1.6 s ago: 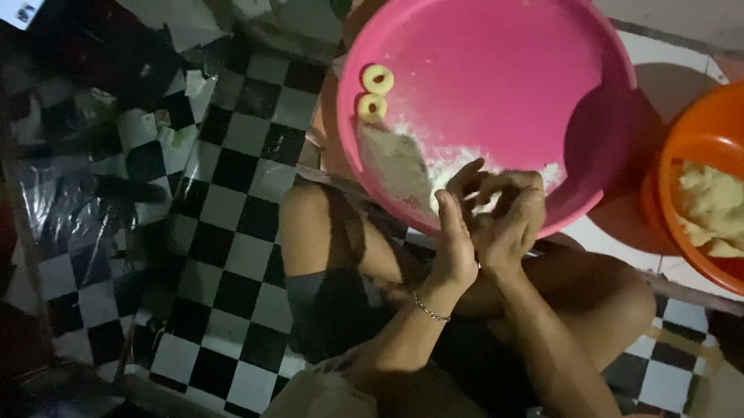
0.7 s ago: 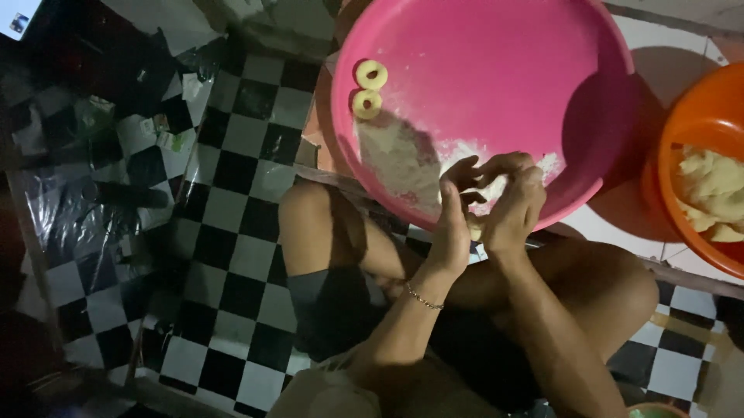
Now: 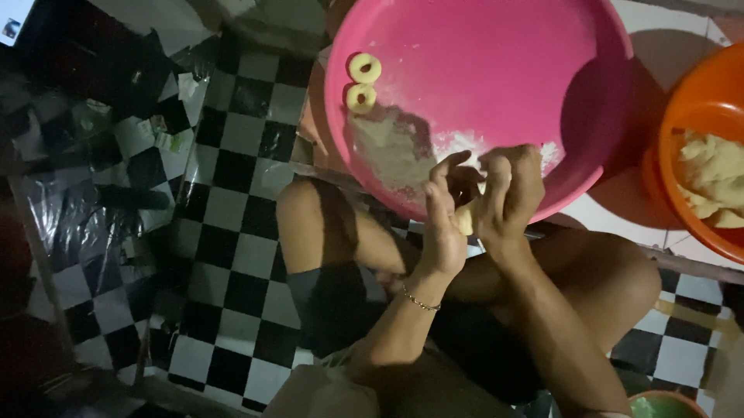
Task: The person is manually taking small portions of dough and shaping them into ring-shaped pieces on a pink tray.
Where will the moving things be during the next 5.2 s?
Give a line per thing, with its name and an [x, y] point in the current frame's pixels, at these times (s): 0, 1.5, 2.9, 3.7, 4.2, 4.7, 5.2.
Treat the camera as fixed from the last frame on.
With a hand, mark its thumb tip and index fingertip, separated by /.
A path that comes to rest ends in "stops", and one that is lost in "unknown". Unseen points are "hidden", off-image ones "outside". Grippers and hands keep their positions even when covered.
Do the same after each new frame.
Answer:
small piece of yellow dough: [465, 221] [473, 232] [481, 240] [483, 243] [485, 245] [489, 243] [492, 240]
left hand: [421, 185]/[469, 148] [428, 190]/[478, 161] [417, 198]/[475, 198] [415, 189]/[453, 192] [432, 191]/[488, 175] [430, 173]/[491, 155] [425, 182]/[483, 172]
right hand: [498, 159]/[478, 161] [477, 196]/[498, 151] [549, 227]/[500, 189] [491, 239]/[447, 212] [533, 181]/[510, 166] [551, 208]/[478, 207] [459, 229]/[448, 226]

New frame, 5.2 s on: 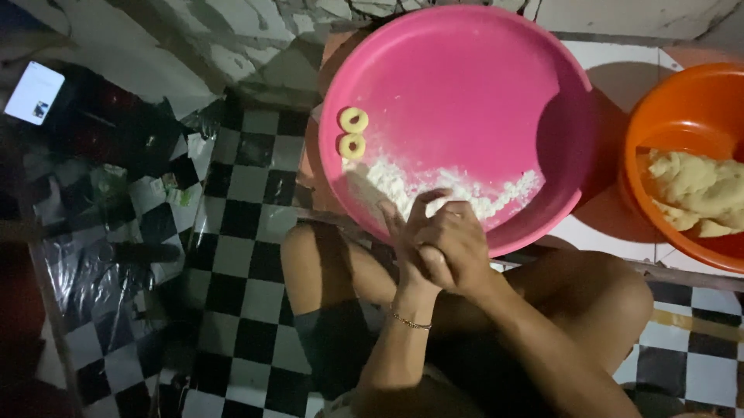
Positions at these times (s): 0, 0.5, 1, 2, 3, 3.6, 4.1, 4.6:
small piece of yellow dough: [456, 256] [458, 254] [452, 260] [448, 255] [447, 260] [440, 258] [462, 256] [460, 262]
left hand: [395, 209]/[445, 195] [419, 206]/[473, 193] [409, 202]/[455, 183] [396, 214]/[450, 195] [394, 218]/[437, 207] [393, 220]/[442, 214] [421, 223]/[471, 196] [398, 223]/[445, 196]
right hand: [422, 248]/[416, 246] [499, 197]/[468, 192] [501, 218]/[454, 253] [495, 211]/[457, 199] [469, 259]/[427, 241] [472, 235]/[443, 217] [493, 190]/[472, 193] [525, 216]/[463, 228]

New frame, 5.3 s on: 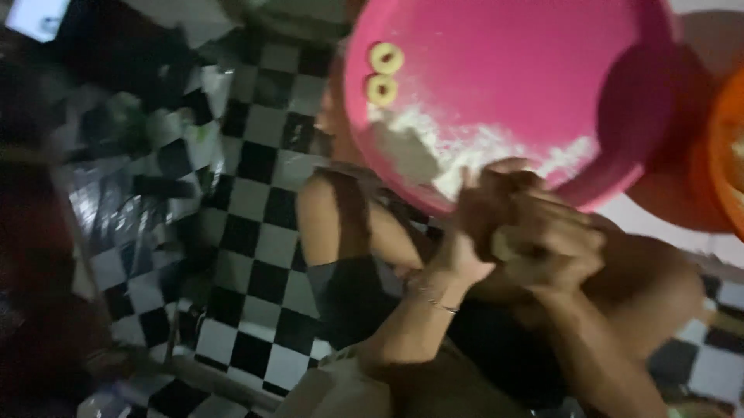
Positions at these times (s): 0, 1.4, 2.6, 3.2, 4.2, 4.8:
small piece of yellow dough: [505, 244] [484, 246] [507, 250] [498, 238] [503, 238] [523, 249]
left hand: [462, 172]/[520, 166] [436, 181]/[481, 189] [452, 189]/[515, 168] [443, 186]/[483, 161] [462, 196]/[513, 165] [478, 207]/[525, 161]
right hand: [556, 249]/[495, 241] [529, 268]/[470, 226] [601, 230]/[501, 229] [557, 190]/[512, 226] [582, 180]/[534, 180] [646, 221]/[558, 206]

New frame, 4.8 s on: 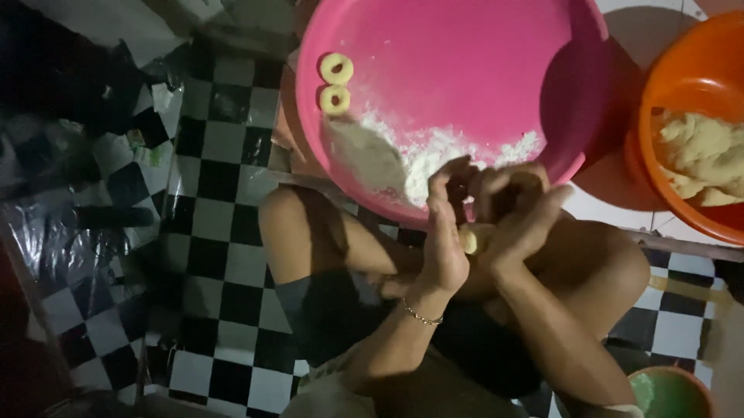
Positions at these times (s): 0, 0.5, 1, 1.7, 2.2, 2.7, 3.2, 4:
small piece of yellow dough: [473, 239] [448, 241] [451, 238] [447, 235] [455, 233] [439, 243] [449, 229] [446, 229]
left hand: [423, 204]/[464, 153] [378, 200]/[426, 186] [402, 190]/[459, 162] [408, 200]/[461, 178] [385, 180]/[443, 168] [374, 197]/[418, 190] [410, 186]/[442, 158] [401, 177]/[437, 151]
right hand: [579, 198]/[502, 193] [433, 224]/[437, 224] [498, 178]/[479, 167] [482, 184]/[459, 167] [491, 225]/[446, 231] [481, 243]/[424, 213] [502, 169]/[464, 157] [476, 176]/[445, 158]

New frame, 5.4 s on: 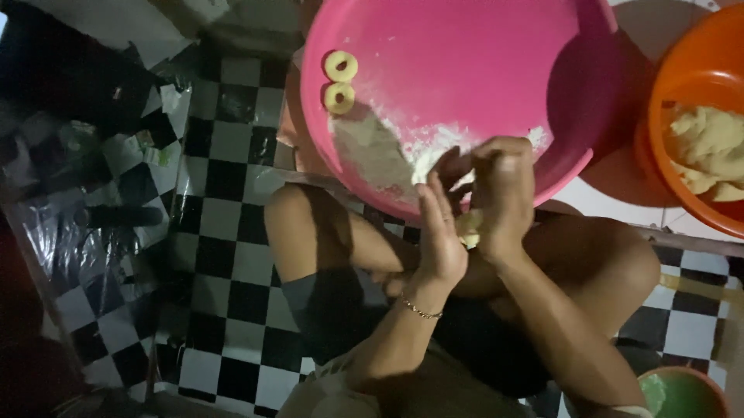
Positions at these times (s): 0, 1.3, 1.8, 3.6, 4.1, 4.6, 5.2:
small piece of yellow dough: [468, 229] [459, 238] [450, 238] [449, 216] [424, 186] [432, 209] [489, 215]
left hand: [418, 177]/[437, 147] [391, 179]/[459, 152] [378, 192]/[437, 169] [447, 193]/[443, 176] [423, 191]/[414, 159] [428, 200]/[431, 188] [535, 221]/[527, 212]
right hand: [524, 163]/[487, 164] [533, 221]/[446, 214] [485, 242]/[424, 218] outside/[727, 166] outside unknown

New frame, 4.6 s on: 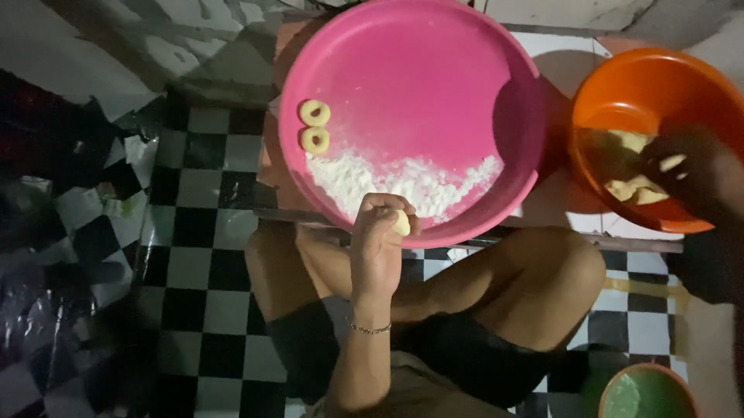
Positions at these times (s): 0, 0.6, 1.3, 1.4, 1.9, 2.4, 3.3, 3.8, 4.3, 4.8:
small piece of yellow dough: [399, 222] [449, 221] [385, 231] [378, 236] [393, 233] [408, 230] [409, 238] [425, 237] [421, 244] [417, 250]
left hand: [394, 214]/[396, 204] [487, 221]/[480, 215] [369, 192]/[379, 219] [348, 190]/[365, 229] [359, 199]/[399, 215] [356, 211]/[402, 194] [353, 208]/[406, 195] [365, 204]/[404, 179] [347, 222]/[394, 184] [356, 226]/[405, 189]

